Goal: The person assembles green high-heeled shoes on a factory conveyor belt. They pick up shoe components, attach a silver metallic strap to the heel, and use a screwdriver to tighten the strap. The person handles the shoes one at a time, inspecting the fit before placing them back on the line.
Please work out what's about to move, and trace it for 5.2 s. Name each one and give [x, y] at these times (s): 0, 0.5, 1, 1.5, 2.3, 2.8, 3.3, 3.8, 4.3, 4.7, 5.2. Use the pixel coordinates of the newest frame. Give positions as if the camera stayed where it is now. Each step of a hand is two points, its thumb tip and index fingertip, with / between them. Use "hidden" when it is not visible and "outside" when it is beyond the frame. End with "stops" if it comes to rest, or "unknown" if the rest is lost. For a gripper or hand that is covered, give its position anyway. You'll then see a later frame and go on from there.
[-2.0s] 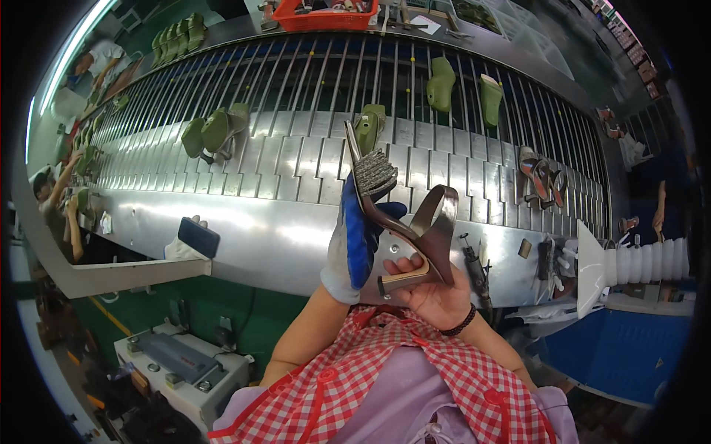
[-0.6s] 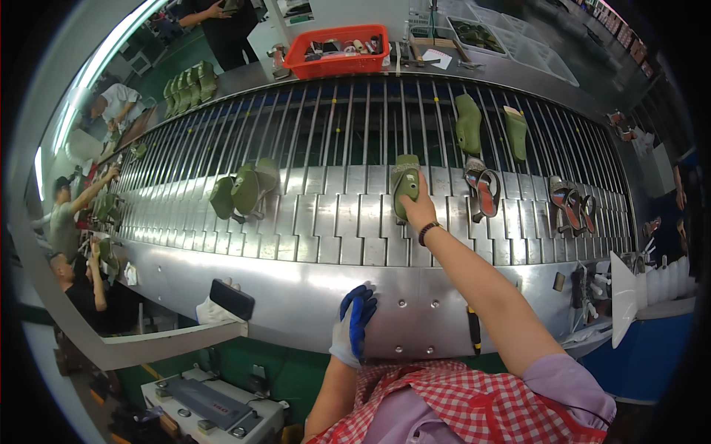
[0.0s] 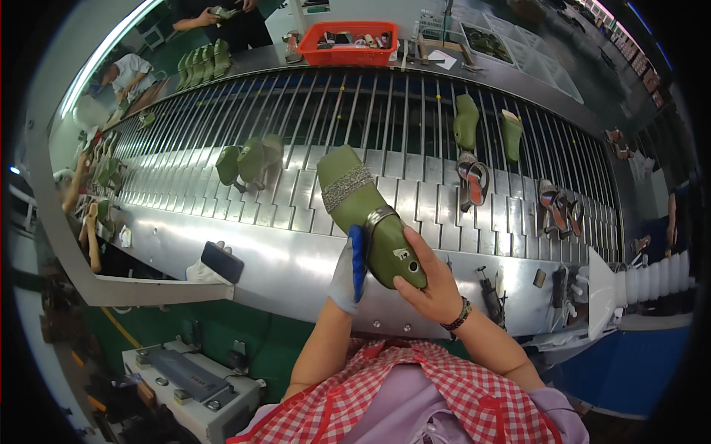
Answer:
metallic high-heeled sandal with glitter strap: [364, 211] [361, 222] [369, 227] [361, 219] [367, 231] [399, 286] [396, 292] [386, 275] [373, 213] [369, 212] [366, 216]
green plastic shoe last: [371, 222] [363, 228] [371, 230] [364, 221] [363, 244] [373, 282] [368, 286] [360, 275] [377, 217] [376, 206] [383, 215]
left hand: [352, 228]/[370, 221] [336, 235]/[361, 217] [344, 240]/[363, 220] [340, 234]/[348, 212] [345, 228]/[392, 228] [405, 268]/[437, 298] [402, 272]/[435, 306] [357, 256]/[415, 275] [354, 245]/[336, 206] [321, 223]/[334, 251] [301, 217]/[312, 252]
right hand: [399, 282]/[407, 228] [419, 300]/[418, 283] [425, 305]/[435, 305] [422, 295]/[434, 294] [452, 293]/[449, 289] [446, 231]/[426, 218] [431, 227]/[422, 217] [432, 247]/[425, 229] [395, 291]/[397, 253] [382, 291]/[397, 255] [377, 297]/[390, 258]

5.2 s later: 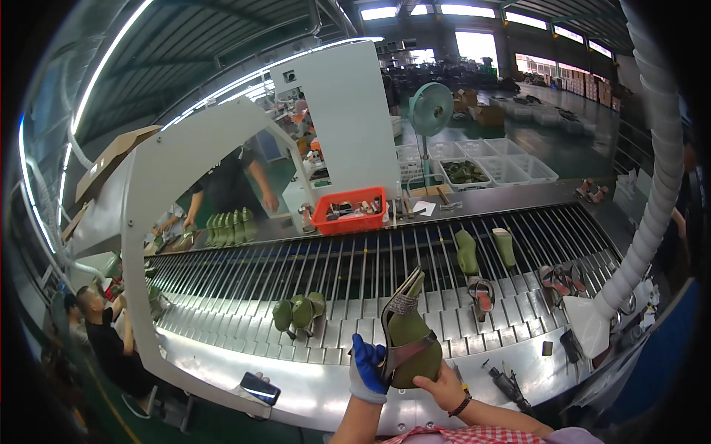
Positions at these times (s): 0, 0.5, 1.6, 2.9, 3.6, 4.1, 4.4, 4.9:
metallic high-heeled sandal with glitter strap: [398, 333] [391, 342] [322, 330] [376, 379] outside outside stops
green plastic shoe last: [411, 336] [402, 345] [414, 336] [442, 250] stops
left hand: [354, 336]/[364, 359] [353, 344]/[362, 362] [299, 341]/[316, 333] [339, 377]/[336, 358] [353, 441]/[355, 439] outside/[373, 441] outside outside
right hand: [415, 380]/[420, 356] [411, 388]/[401, 370] [412, 352]/[411, 351] [421, 397]/[404, 383] outside/[373, 438] outside/[381, 441] outside/[380, 440] outside/[378, 439]

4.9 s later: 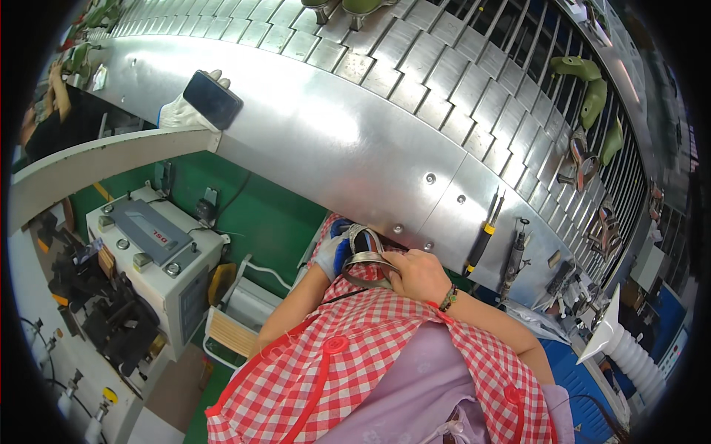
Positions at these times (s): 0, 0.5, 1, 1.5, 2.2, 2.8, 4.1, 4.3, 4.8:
metallic high-heeled sandal with glitter strap: [367, 255] [364, 253] [361, 253] [356, 245] [477, 251] [417, 178] [591, 182] stops
metallic high-heeled sandal with glitter strap: [367, 8] [367, 8] [367, 8] [367, 8] [367, 8] [367, 8] outside [407, 5] [403, 89]
green plastic shoe last: [362, 4] [362, 4] [362, 4] [362, 4] [362, 4] [362, 4] outside [402, 1] [377, 77]
left hand: [356, 245]/[360, 234] [354, 247]/[359, 235] [351, 244]/[354, 236] [345, 236]/[346, 227] [398, 185]/[378, 75] [384, 153]/[381, 128] [375, 21]/outside [386, 11]/outside [347, 77]/[354, 69]

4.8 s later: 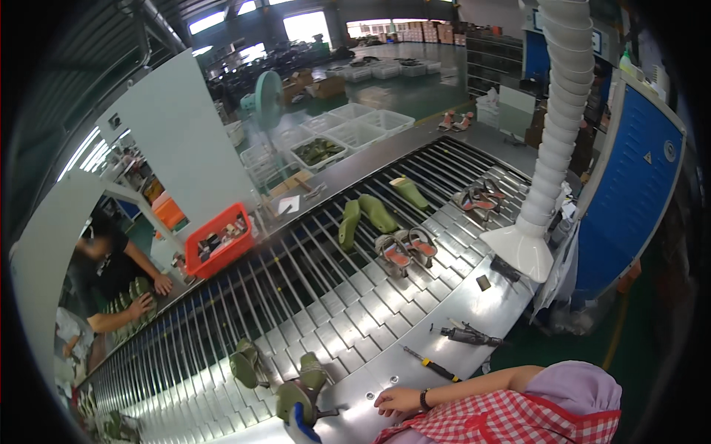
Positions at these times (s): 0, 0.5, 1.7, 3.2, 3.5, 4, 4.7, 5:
metallic high-heeled sandal with glitter strap: [308, 391] [344, 411] [261, 393] [253, 396] [276, 372] [278, 373] [321, 398] [331, 403]
green plastic shoe last: [300, 395] [350, 414] [262, 393] [254, 396] [277, 376] [278, 376] [310, 414] [320, 420]
left hand: [294, 407]/[293, 399] [330, 416]/[351, 407] [269, 411]/[257, 397] [269, 411]/[246, 404] [297, 394]/[252, 402] [296, 389]/[251, 398] [271, 418]/[314, 384] [295, 416]/[327, 381]
right hand: [377, 407]/[374, 408] [347, 428]/[349, 402] [337, 406]/[334, 395] [327, 404]/[319, 399] [342, 392]/[338, 388] [339, 394]/[338, 388] [323, 372]/[314, 360] [318, 391]/[301, 384]

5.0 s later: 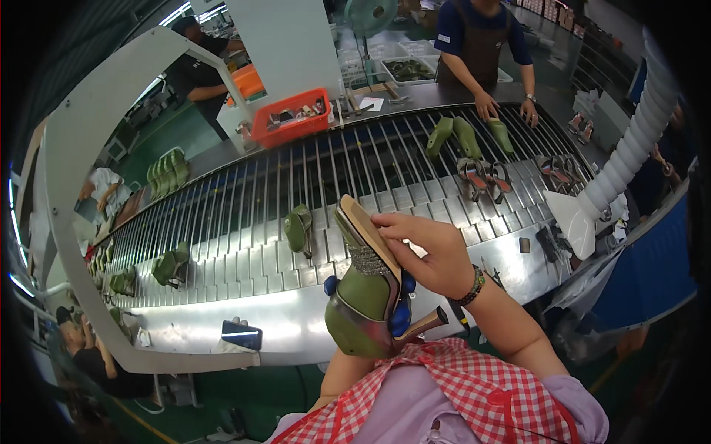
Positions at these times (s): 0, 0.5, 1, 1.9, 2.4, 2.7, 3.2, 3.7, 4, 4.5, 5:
metallic high-heeled sandal with glitter strap: [378, 277] [350, 289] [390, 218] [376, 237] [354, 243] [355, 245] [359, 243] [304, 233] [274, 249] [346, 249] [355, 248]
green plastic shoe last: [361, 291] [345, 304] [399, 223] [390, 240] [370, 248] [369, 251] [370, 256] [357, 290] [368, 279] [368, 179] [368, 179]
left hand: [344, 275]/[388, 251] [333, 257]/[360, 236] [365, 244]/[335, 208] [336, 241]/[343, 264] [312, 248]/[322, 244] [311, 250]/[321, 240] [326, 249]/[328, 266] [278, 248]/[291, 256] [252, 266]/[264, 284] [320, 263]/[332, 270] [372, 270]/[374, 250]
right hand: [395, 242]/[383, 229] [406, 286]/[386, 268] [409, 268]/[412, 240] [398, 286]/[406, 259] [384, 301]/[391, 269] [384, 311]/[372, 276] [382, 306]/[372, 299] [381, 317]/[368, 314] [374, 294]/[374, 295] [353, 278]/[349, 262] [387, 290]/[386, 254]

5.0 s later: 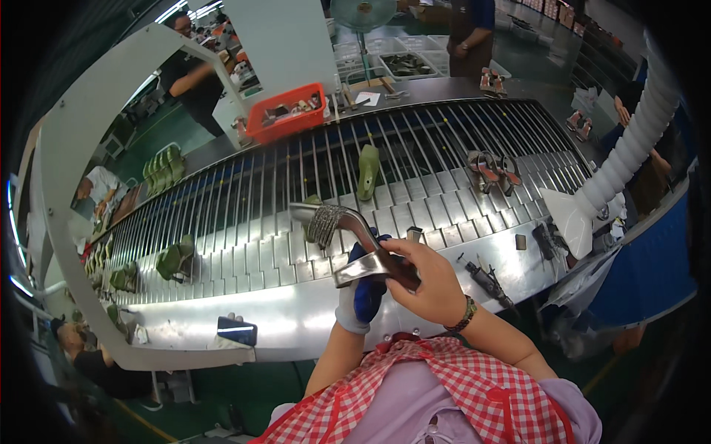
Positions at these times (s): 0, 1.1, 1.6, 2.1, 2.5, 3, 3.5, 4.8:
metallic high-heeled sandal with glitter strap: [358, 241] [347, 269] [344, 269] [333, 261] [335, 258] [335, 259] [331, 259] [304, 264]
yellow and black screwdriver-like tool: [445, 286] [445, 286] [440, 293] [480, 229] [428, 285] [411, 282] [414, 295] [407, 317]
left hand: [375, 263]/[376, 243] [343, 271]/[362, 248] [333, 274]/[355, 250] [329, 272]/[338, 249] [334, 269]/[345, 246] [333, 271]/[342, 249] [328, 271]/[338, 250] [299, 270]/[318, 249]
right hand: [392, 283]/[391, 247] [447, 277]/[444, 266] [451, 307]/[439, 302] [501, 245]/[495, 230] [445, 312]/[437, 282] [431, 309]/[420, 280] [431, 317]/[420, 289] [424, 343]/[416, 312]

